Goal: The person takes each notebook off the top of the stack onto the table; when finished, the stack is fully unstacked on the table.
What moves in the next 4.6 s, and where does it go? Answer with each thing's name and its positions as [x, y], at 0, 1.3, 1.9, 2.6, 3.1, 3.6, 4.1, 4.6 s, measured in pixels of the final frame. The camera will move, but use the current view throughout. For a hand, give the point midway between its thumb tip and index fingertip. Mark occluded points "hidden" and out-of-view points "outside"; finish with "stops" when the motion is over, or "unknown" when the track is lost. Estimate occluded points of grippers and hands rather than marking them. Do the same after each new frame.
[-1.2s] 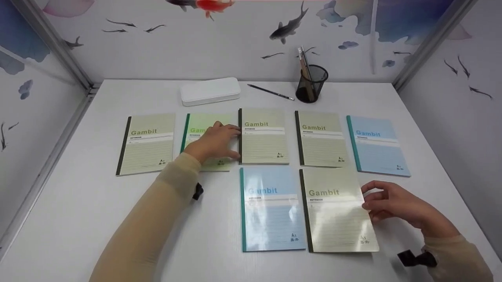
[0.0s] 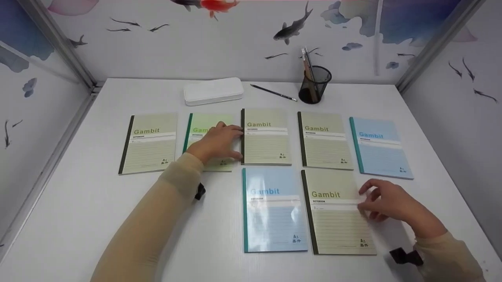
beige Gambit notebook: [266, 136] [266, 136] [266, 136] [266, 136] [266, 135] [268, 133] [268, 132] [257, 131]
left hand: [247, 146] [248, 146] [248, 146] [249, 140] [249, 135] [249, 131] [251, 130] [237, 132]
right hand: [360, 200] [300, 143] [289, 141] stops

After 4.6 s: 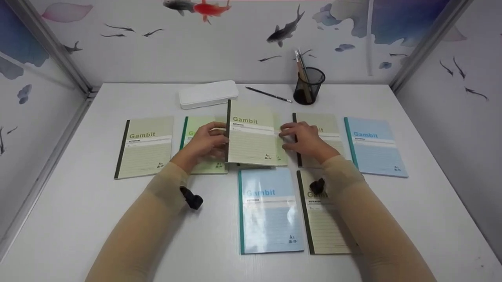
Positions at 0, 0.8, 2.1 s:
beige Gambit notebook: [252, 132] [212, 173] [201, 218]
left hand: [233, 134] [191, 176] [179, 220]

